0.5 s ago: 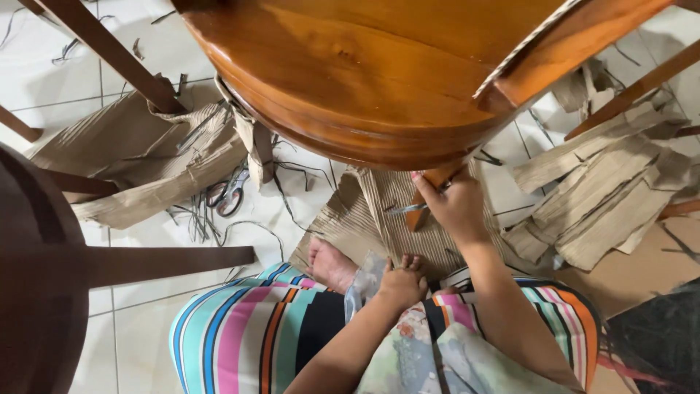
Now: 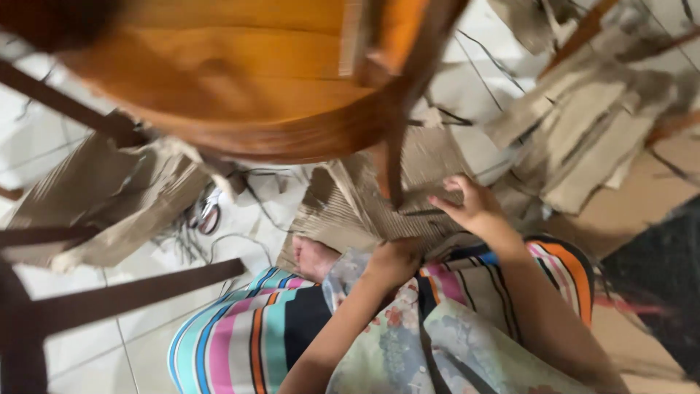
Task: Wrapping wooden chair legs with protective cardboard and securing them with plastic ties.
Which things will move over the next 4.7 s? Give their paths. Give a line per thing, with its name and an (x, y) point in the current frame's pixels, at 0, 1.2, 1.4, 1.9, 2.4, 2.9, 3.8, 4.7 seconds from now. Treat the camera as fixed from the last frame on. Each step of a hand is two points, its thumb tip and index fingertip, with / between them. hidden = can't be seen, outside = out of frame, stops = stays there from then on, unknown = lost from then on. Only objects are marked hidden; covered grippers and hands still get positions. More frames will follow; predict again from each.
brown corrugated cardboard strip: (516, 201) (514, 192) (517, 177) (468, 195) (428, 239) (460, 322) (405, 183) (409, 141)
black plastic tie: (420, 212) (485, 197) (463, 205) (426, 230) (438, 234) (466, 287) (424, 85) (450, 103)
left hand: (417, 254)/(420, 248) (465, 244)/(477, 221) (459, 237)/(457, 199) (397, 212)/(395, 185) (410, 256)/(383, 207) (425, 313)/(390, 272) (379, 171)/(352, 166) (384, 152)/(406, 146)
right hand: (433, 194)/(448, 182) (471, 202)/(480, 197) (462, 202)/(474, 191) (433, 254)/(445, 203) (471, 238)/(461, 236) (542, 324)/(525, 331) (454, 128)/(453, 121) (477, 115)/(471, 109)

